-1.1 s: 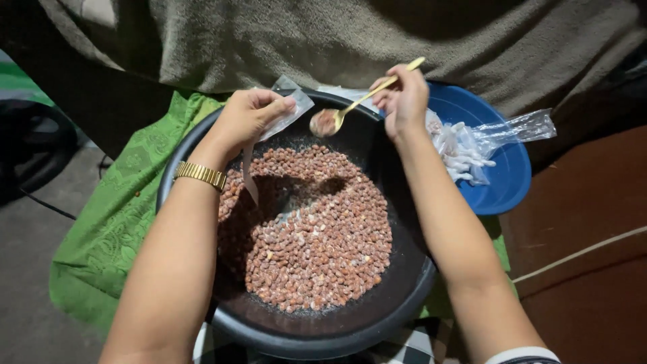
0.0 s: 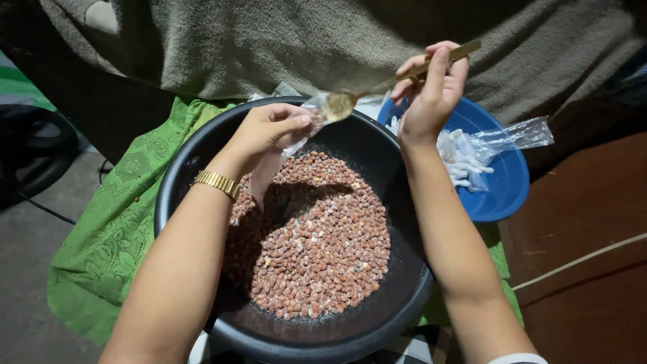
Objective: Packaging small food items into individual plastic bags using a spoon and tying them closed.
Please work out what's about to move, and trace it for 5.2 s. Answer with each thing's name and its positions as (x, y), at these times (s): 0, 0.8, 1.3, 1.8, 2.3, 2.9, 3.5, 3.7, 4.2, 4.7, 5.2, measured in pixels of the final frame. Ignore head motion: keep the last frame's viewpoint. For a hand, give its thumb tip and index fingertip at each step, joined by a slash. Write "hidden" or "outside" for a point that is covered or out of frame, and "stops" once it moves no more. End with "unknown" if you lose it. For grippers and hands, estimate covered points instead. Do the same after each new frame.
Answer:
gold spoon: (392, 82) (336, 210) stops
small clear plastic bag: (283, 147) (294, 129) (327, 101) (301, 127) (314, 112) (319, 125) (315, 130) (311, 123) (303, 129) (306, 114) (319, 110)
left hand: (311, 122)/(313, 122) (301, 104)/(300, 94) (328, 131)/(322, 146) (302, 139)/(298, 139) (301, 131)/(300, 139) (327, 148)/(320, 151) (320, 135)/(320, 128) (312, 126)/(308, 108) (313, 117)/(310, 107) (307, 107)/(315, 105) (317, 108)/(304, 87)
right hand: (438, 50)/(423, 55) (308, 118)/(309, 104) (382, 79)/(400, 60) (313, 129)/(317, 138) (346, 90)/(347, 80) (340, 89)/(340, 82) (316, 114)/(316, 104) (318, 114)/(315, 96) (318, 120)/(314, 116) (296, 121)/(312, 121) (325, 106)/(327, 107)

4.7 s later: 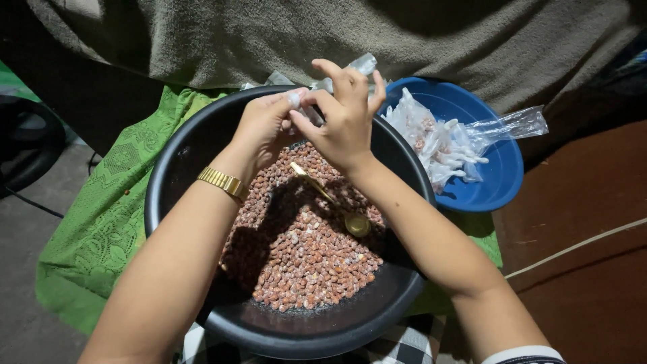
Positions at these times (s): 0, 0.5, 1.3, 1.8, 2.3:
small clear plastic bag: (300, 101) (314, 97) (310, 101) (402, 63) hidden
left hand: (302, 94)/(310, 93) (312, 94)/(299, 73) (307, 100)/(293, 79) (307, 103)/(287, 66) (308, 122)/(308, 71)
right hand: (291, 109)/(307, 109) (320, 93)/(323, 95) (313, 91)/(312, 94) (433, 50)/(434, 47) (385, 78)/(395, 83)

